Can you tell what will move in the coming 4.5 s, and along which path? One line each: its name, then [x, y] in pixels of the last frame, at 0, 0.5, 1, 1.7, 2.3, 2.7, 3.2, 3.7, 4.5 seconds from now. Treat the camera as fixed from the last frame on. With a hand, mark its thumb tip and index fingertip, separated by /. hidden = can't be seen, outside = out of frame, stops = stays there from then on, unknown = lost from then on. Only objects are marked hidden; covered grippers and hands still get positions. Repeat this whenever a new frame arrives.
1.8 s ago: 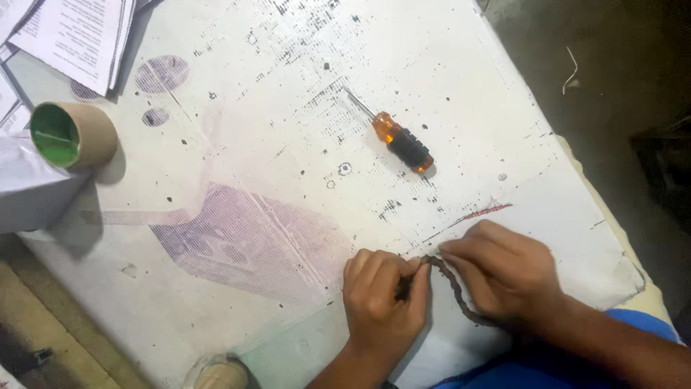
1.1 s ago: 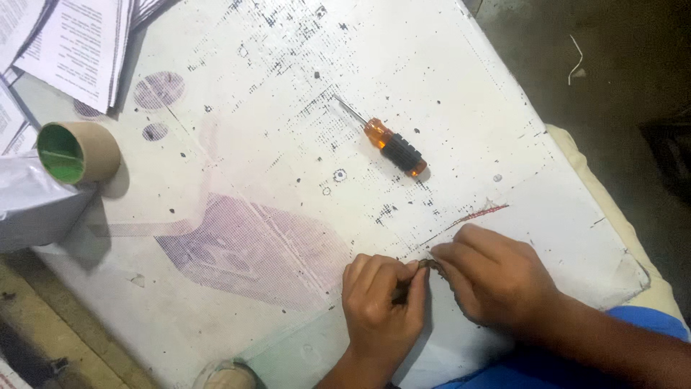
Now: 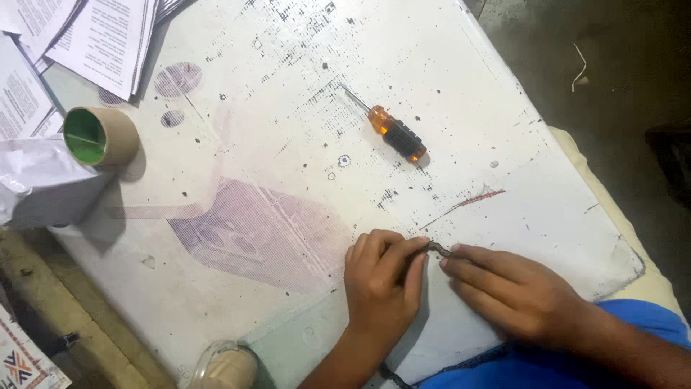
dark braided cord: [438, 250] [441, 241] [436, 253] [430, 251] [439, 269] [436, 268] [430, 246] [423, 245] [419, 248]
left hand: [420, 251]/[425, 242] [420, 255]/[431, 249] [421, 259]/[402, 252] [422, 251]/[406, 272] [421, 250]/[409, 260] [420, 251]/[414, 237] [437, 249]/[414, 250] [423, 249]/[411, 256] [421, 252]/[410, 249]
right hand: [469, 301]/[462, 284] [466, 280]/[450, 257] [465, 266]/[466, 258] [451, 284]/[449, 275] [451, 296]/[449, 291] [453, 252]/[451, 246] [447, 243]/[445, 244] [442, 238]/[444, 244] [438, 249]/[440, 248]

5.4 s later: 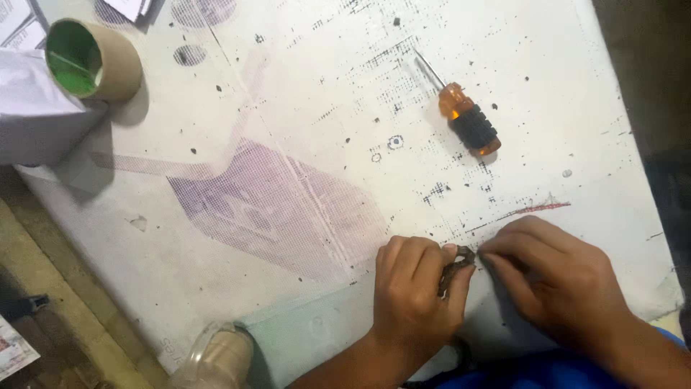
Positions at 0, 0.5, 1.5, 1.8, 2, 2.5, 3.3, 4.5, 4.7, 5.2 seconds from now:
dark braided cord: [464, 256] [465, 257] [467, 260] [469, 258] [474, 257] [477, 266] [473, 261] [489, 277] [499, 361] [494, 375]
small metal cutter blade: hidden hidden hidden hidden [478, 266] hidden hidden [506, 182] stops
left hand: [469, 260]/[451, 263] [468, 261]/[453, 263] [475, 270]/[451, 267] [478, 266]/[454, 260] [488, 267]/[452, 262] [464, 266]/[472, 252] [466, 264]/[472, 262] [473, 282]/[470, 278] [479, 294]/[478, 283] [471, 316]/[467, 305]
right hand: [491, 253]/[485, 255] [502, 261]/[483, 250] [491, 254]/[485, 251] [503, 257]/[502, 256] [499, 276]/[496, 263] [477, 337]/[466, 321] [497, 312]/[482, 292] [479, 293]/[478, 257] [479, 290]/[480, 269] [483, 319]/[473, 304]

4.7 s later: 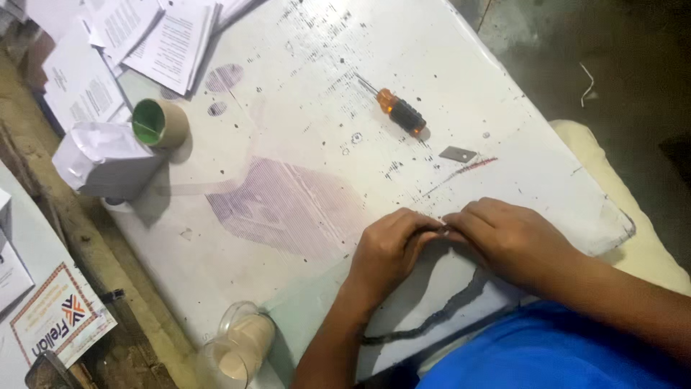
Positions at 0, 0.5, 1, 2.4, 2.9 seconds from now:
dark braided cord: [471, 292] [472, 309] [474, 309] [631, 344] [681, 349]
left hand: [438, 233]/[437, 226] [436, 253]/[433, 245] [438, 257]/[434, 246] [627, 365]/[610, 356] outside/[690, 363]
right hand: [449, 241]/[448, 225] [464, 272]/[455, 262] [470, 272]/[464, 264] [613, 345]/[630, 305] [669, 351]/[681, 340]

